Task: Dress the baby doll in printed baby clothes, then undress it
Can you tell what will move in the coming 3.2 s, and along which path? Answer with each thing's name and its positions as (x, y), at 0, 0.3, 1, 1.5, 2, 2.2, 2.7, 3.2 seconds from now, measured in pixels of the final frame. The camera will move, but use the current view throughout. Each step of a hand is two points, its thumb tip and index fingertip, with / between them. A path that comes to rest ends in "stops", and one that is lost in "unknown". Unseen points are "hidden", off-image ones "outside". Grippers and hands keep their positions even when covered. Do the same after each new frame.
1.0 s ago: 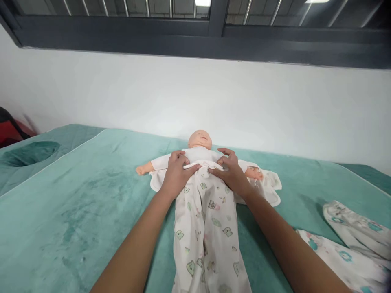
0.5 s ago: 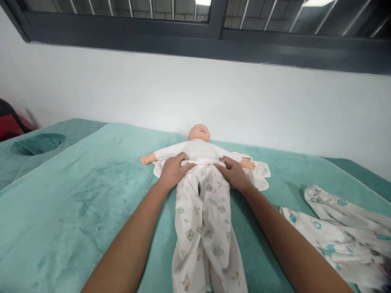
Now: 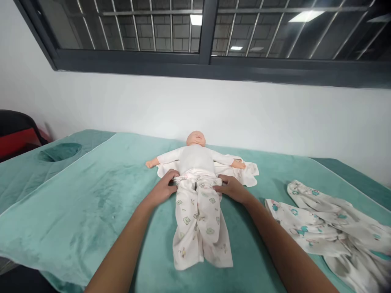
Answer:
white printed baby pants: (199, 216) (201, 219) (203, 226) (206, 241) (211, 254) outside outside hidden
left hand: (180, 183)/(181, 181) (176, 192)/(178, 187) (185, 223)/(182, 212) (185, 231)/(185, 224) (203, 282)/(199, 244) outside/(208, 265) outside/(216, 285) unknown
right hand: (214, 187)/(216, 186) (216, 185)/(223, 192) (215, 221)/(219, 211) (221, 225)/(226, 219) (222, 280)/(225, 231) (246, 291)/(234, 271) (258, 255)/(259, 252) unknown

